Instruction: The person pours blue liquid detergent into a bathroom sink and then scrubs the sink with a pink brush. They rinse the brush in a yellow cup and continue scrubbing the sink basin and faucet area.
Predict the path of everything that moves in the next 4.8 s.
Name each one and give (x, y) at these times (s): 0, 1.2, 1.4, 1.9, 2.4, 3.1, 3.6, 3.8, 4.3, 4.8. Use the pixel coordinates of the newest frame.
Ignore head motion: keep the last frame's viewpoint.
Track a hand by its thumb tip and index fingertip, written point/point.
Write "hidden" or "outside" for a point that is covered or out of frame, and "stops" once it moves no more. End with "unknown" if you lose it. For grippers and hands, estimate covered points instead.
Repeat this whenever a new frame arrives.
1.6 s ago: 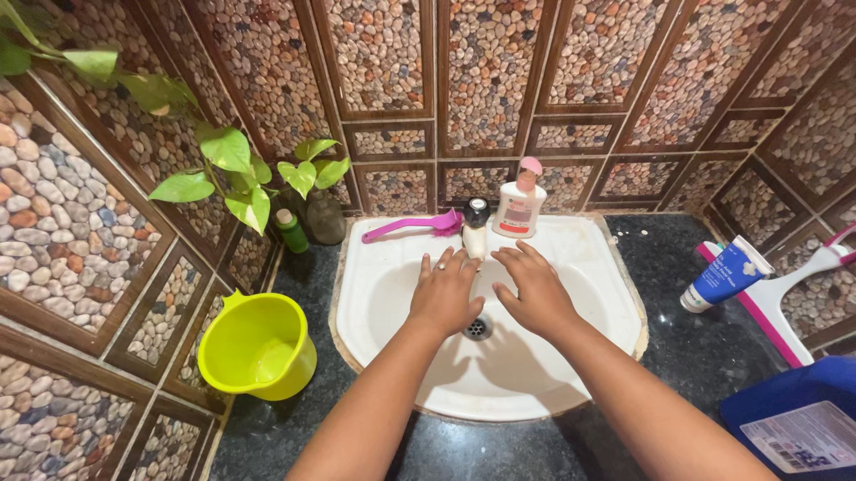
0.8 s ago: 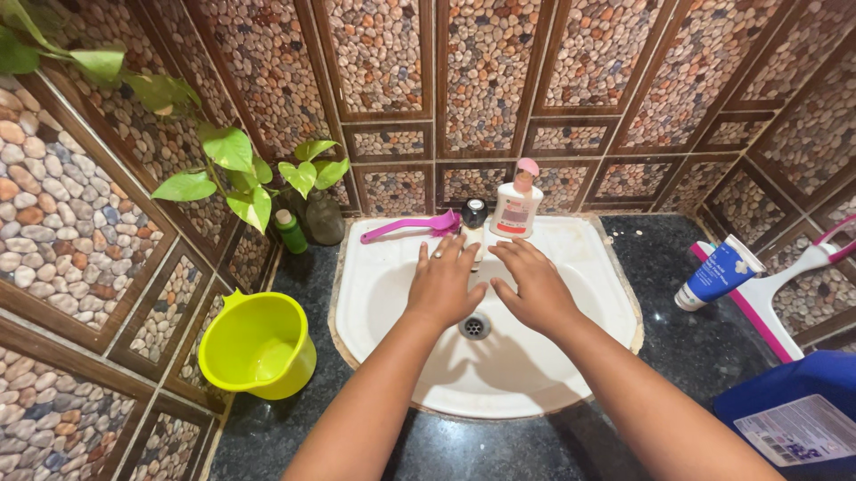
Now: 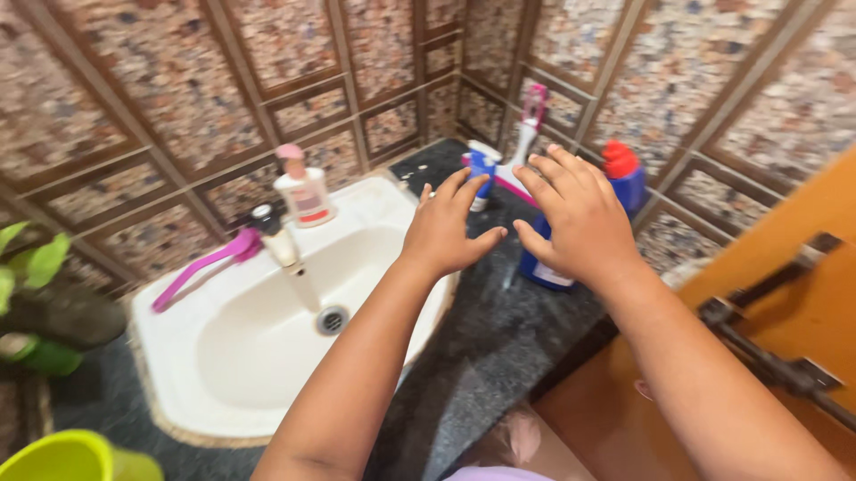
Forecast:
blue detergent bottle: (588, 230) (557, 240) (515, 231) (373, 241) (340, 254) (381, 223) (372, 265) (360, 279) (342, 281) (320, 281)
red bottle cap: (618, 158) (591, 179) (529, 165) (298, 194) (179, 227) (159, 284) (125, 350) (121, 358) (112, 369) (114, 379)
left hand: (502, 236)/(483, 176) (601, 165)/(586, 142) (523, 177)/(537, 155) (297, 180)/(295, 179) (161, 202)/(194, 228) (150, 300)/(168, 282) (118, 364)/(135, 350) (117, 372)/(128, 361) (114, 381)/(124, 370) (116, 390)/(125, 380)
right hand: (519, 224)/(519, 168) (559, 253)/(572, 230) (522, 248)/(529, 222) (374, 265)/(366, 222) (325, 284)/(312, 244) (355, 249)/(326, 215) (352, 285)/(314, 268) (339, 293)/(307, 285) (315, 292)/(287, 292) (283, 290)/(266, 293)

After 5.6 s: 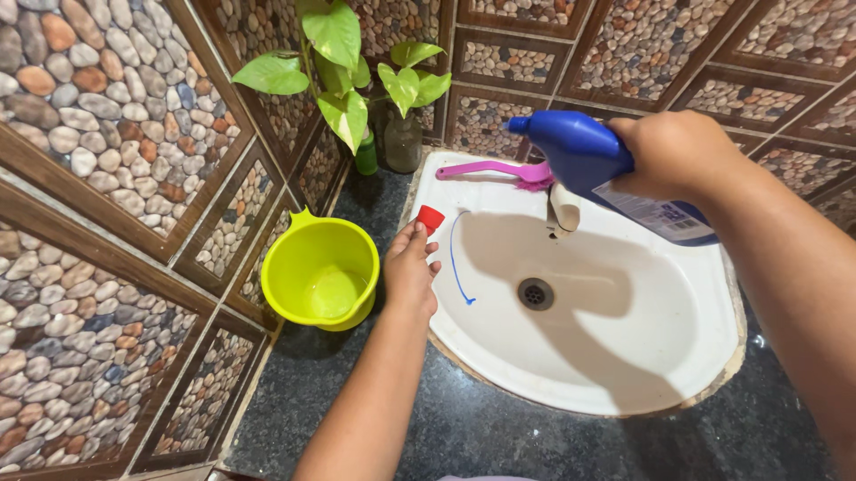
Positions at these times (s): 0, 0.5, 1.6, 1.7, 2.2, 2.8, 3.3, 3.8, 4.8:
blue detergent bottle: (615, 171) (590, 173) (608, 176) (598, 170) (645, 184) (612, 243) (644, 333) (813, 369) outside
red bottle cap: (429, 219) (433, 221) (444, 230) (443, 230) (452, 233) (437, 231) (437, 226) (478, 234) (483, 227)
left hand: (420, 225)/(425, 220) (423, 228)/(427, 222) (433, 235)/(438, 229) (432, 235)/(437, 230) (441, 238)/(445, 233) (430, 237)/(434, 231) (427, 233)/(431, 226) (467, 240)/(472, 234) (471, 232)/(478, 228)
right hand: (619, 191)/(614, 145) (605, 187)/(592, 150) (621, 182)/(604, 157) (612, 179)/(595, 151) (667, 192)/(649, 166) (637, 246)/(615, 222) (667, 350)/(648, 314) (847, 406)/(826, 357) outside

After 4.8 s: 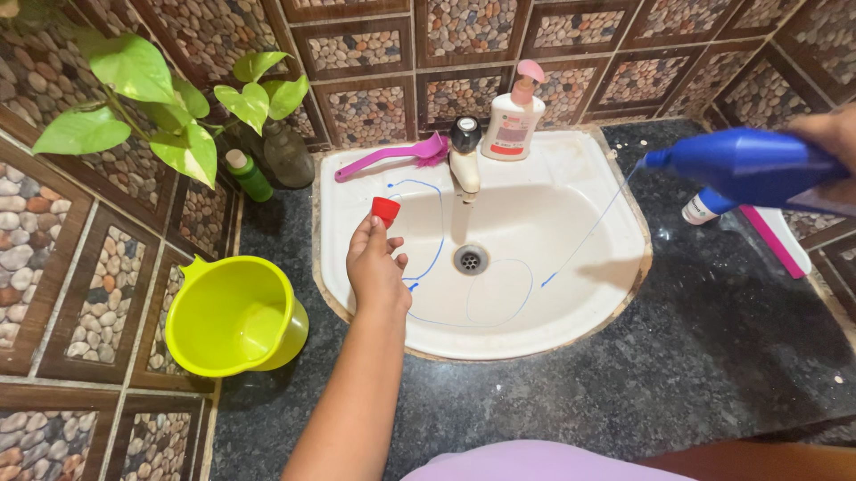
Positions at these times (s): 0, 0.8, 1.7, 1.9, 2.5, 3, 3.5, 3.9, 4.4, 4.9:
blue detergent bottle: (776, 168) (818, 242) (735, 130) (741, 106) (691, 114) (658, 133) (702, 165) (726, 190) (684, 224) (637, 220)
red bottle cap: (385, 210) (418, 208) (409, 206) (412, 208) (412, 207) (414, 209) (430, 210) (439, 211) (551, 136) (625, 127)
left hand: (375, 219)/(381, 212) (406, 217)/(413, 209) (398, 222)/(402, 215) (401, 221)/(405, 215) (402, 220)/(407, 213) (404, 220)/(408, 213) (418, 220)/(421, 213) (427, 221)/(430, 214) (523, 141)/(532, 142) (594, 126)/(598, 111)
right hand: (793, 192)/(762, 146) (836, 280)/(806, 224) (749, 146)/(727, 89) (755, 127)/(746, 79) (710, 127)/(684, 75) (683, 154)/(661, 105) (728, 182)/(712, 151) (724, 214)/(724, 166) (681, 256)/(710, 219) (634, 250)/(648, 205)

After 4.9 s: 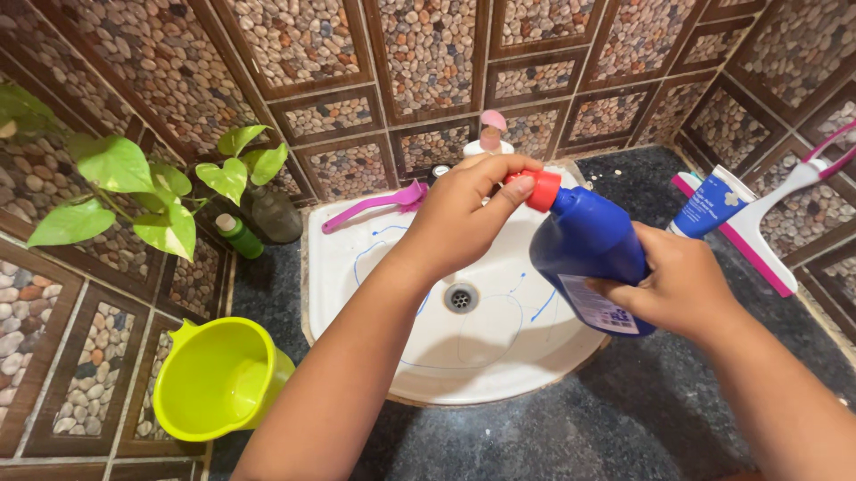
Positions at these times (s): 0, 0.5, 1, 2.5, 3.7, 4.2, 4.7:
blue detergent bottle: (594, 261) (526, 239) (491, 241) (716, 277) outside stops
red bottle cap: (540, 190) (482, 177) (443, 192) (737, 198) outside hidden hidden
left hand: (527, 183)/(533, 167) (471, 194)/(505, 167) (468, 167)/(438, 169) (736, 249)/(737, 153) (684, 267)/(667, 222) (432, 290)/(414, 274) (355, 297)/(338, 286)
right hand: (595, 289)/(604, 244) (529, 263)/(533, 220) (498, 265)/(494, 217) (713, 313)/(731, 268) (703, 310)/(734, 270) (434, 271)/(434, 254) (347, 215)/(336, 196)

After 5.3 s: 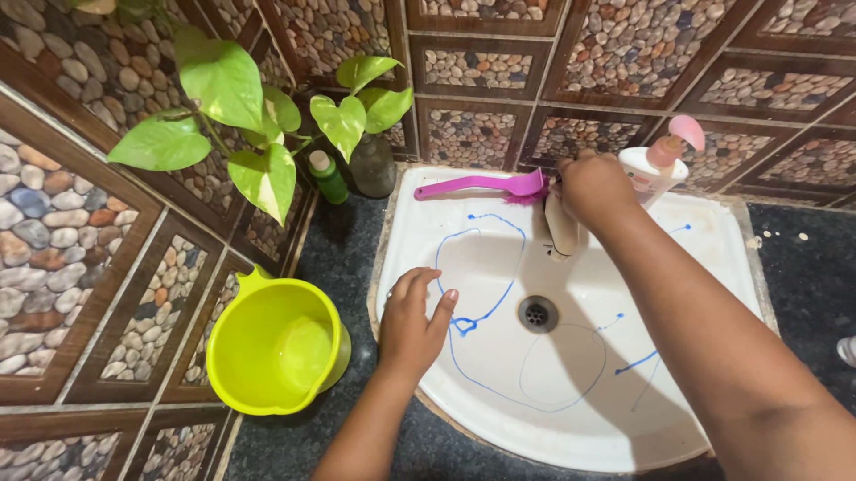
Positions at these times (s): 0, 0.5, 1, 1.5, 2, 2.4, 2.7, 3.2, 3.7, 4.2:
left hand: (455, 293)/(440, 275) (529, 251)/(542, 256) (550, 260)/(558, 263) (482, 143)/(470, 153) (491, 133)/(480, 136) (479, 193)/(492, 178) (534, 220)/(530, 224) (557, 256)/(562, 258) (560, 259)/(567, 264) (504, 221)/(511, 221)
right hand: (554, 189)/(569, 178) (570, 199)/(558, 184) (573, 197)/(557, 185) (571, 199)/(555, 186) (570, 199)/(557, 187) (606, 208)/(608, 204) (556, 246)/(548, 249) (792, 110)/(794, 127) (702, 196)/(698, 206) (565, 260)/(556, 264)

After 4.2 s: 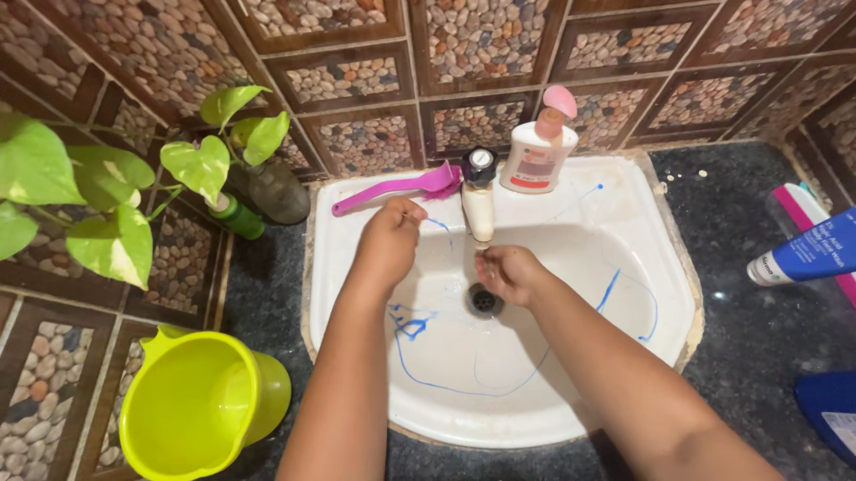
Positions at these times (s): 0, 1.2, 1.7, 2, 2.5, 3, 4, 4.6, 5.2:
pink scrub brush: (400, 186) (400, 186) (392, 193) (440, 219) (478, 313) (472, 286) (453, 303) (449, 304) (413, 326)
left hand: (414, 226)/(422, 224) (399, 262)/(399, 257) (373, 214)/(365, 211) (452, 252)/(444, 256) (458, 351)/(451, 342) (361, 344)/(360, 345) (400, 317)/(398, 308) (352, 302)/(354, 293) (309, 377)/(304, 343)
right hand: (488, 250)/(479, 255) (458, 176)/(483, 159) (495, 231)/(496, 203) (443, 279)/(428, 252) (501, 323)/(505, 320) (491, 297)/(507, 308) (457, 318)/(467, 322) (464, 302)/(481, 326) (428, 321)/(445, 336)

